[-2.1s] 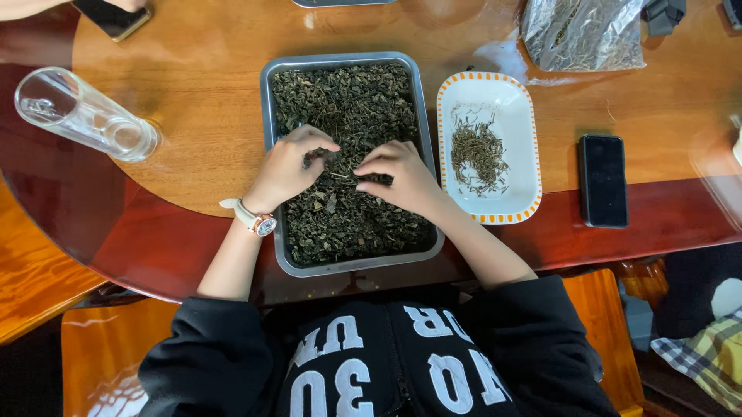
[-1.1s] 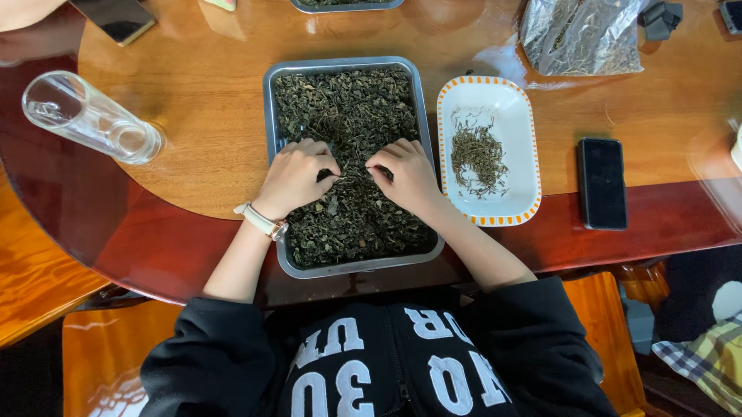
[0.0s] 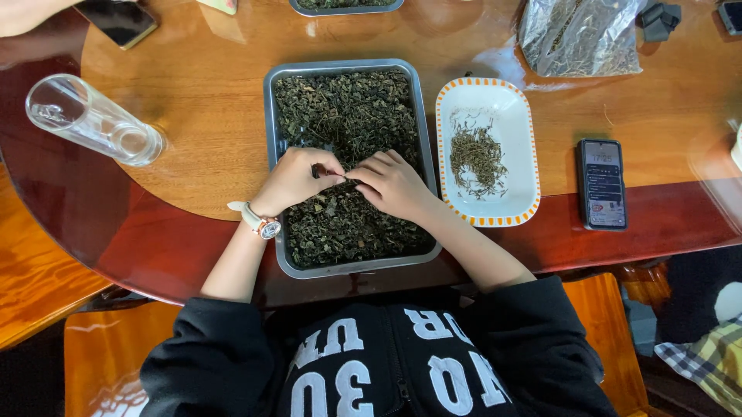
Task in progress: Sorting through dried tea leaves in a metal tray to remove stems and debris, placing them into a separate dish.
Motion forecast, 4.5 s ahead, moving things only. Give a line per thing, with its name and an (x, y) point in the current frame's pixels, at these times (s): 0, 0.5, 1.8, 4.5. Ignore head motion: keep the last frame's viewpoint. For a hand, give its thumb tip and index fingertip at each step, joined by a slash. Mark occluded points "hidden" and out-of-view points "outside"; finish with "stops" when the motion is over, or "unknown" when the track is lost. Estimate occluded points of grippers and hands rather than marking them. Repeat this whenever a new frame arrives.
right hand: (357, 183)/(351, 178) (352, 177)/(355, 180) (580, 193)/(647, 173) unknown

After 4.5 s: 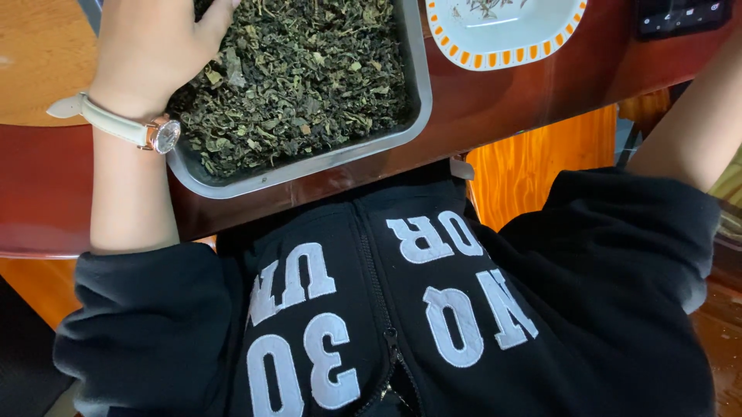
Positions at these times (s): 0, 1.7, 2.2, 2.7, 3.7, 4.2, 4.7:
black smartphone: (684, 14) (684, 14) (684, 14) outside outside stops

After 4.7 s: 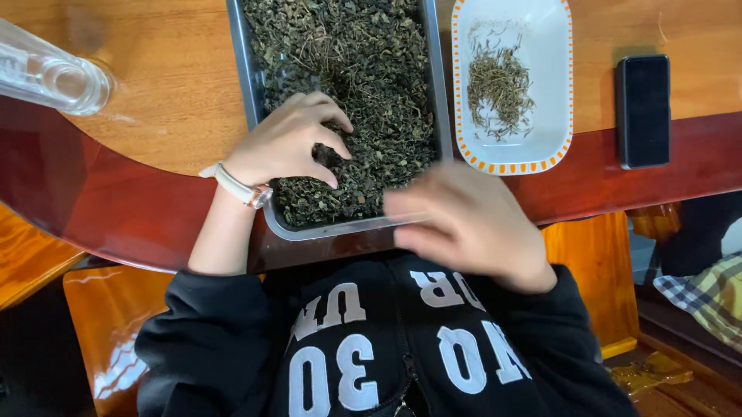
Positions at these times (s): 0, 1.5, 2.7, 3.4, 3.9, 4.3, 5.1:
left hand: (337, 189)/(341, 160) (330, 103)/(340, 102) (321, 125)/(327, 125) (313, 113)/(328, 117) (339, 154)/(344, 148) (336, 130)/(338, 127) (333, 121)/(344, 108)
right hand: (402, 241)/(401, 227) (374, 154)/(369, 155) (361, 145)/(357, 142) (377, 123)/(384, 132) (379, 115)/(378, 118) (375, 114)/(377, 117) (366, 120)/(375, 118)

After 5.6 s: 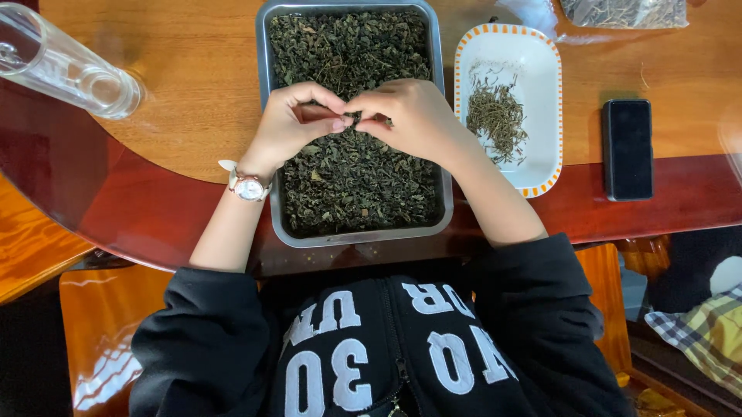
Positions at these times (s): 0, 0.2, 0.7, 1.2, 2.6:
left hand: (342, 124)/(344, 106) (344, 128)/(344, 96) (354, 136)/(353, 123) (345, 162)/(353, 136) (338, 136)/(338, 143)
right hand: (355, 123)/(350, 120) (349, 122)/(349, 124) (488, 72)/(470, 84) (397, 172)/(383, 150) (609, 157)/(674, 122)

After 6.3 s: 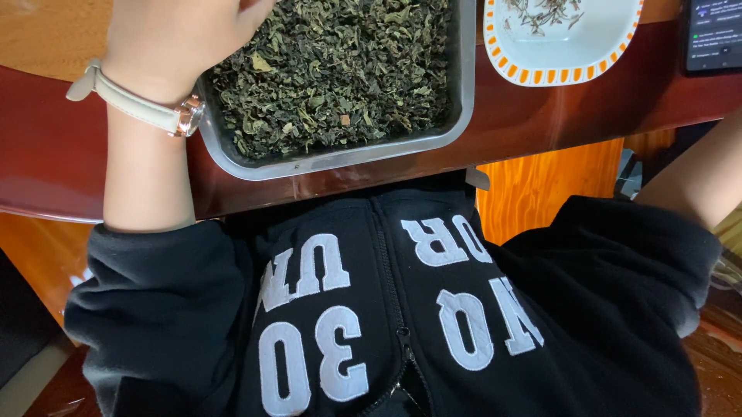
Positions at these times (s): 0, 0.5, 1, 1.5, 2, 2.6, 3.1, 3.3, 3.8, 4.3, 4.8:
black smartphone: hidden hidden (718, 4) outside outside stops

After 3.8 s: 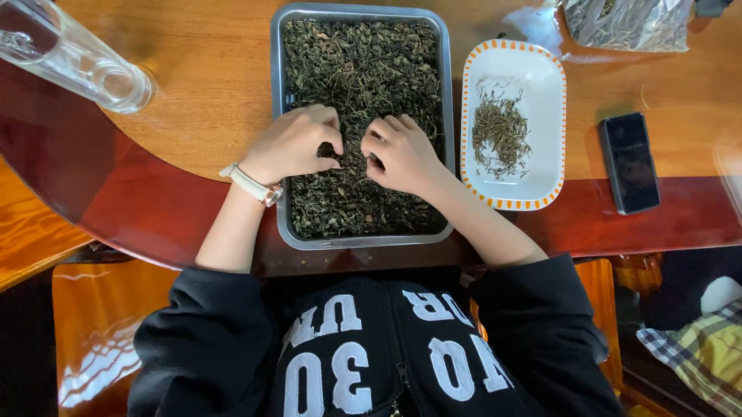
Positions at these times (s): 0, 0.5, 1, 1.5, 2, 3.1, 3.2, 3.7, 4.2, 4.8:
left hand: (336, 162)/(338, 155) (337, 135)/(342, 137) (343, 127)/(351, 122) (328, 101)/(336, 91) (351, 153)/(356, 147) (348, 148)/(350, 142) (351, 138)/(346, 130) (340, 132)/(346, 132) (344, 128)/(352, 128) (340, 156)/(347, 150)
right hand: (371, 156)/(374, 155) (368, 158)/(375, 164) (366, 130)/(361, 129) (370, 126)/(362, 116) (366, 130)/(364, 129) stops

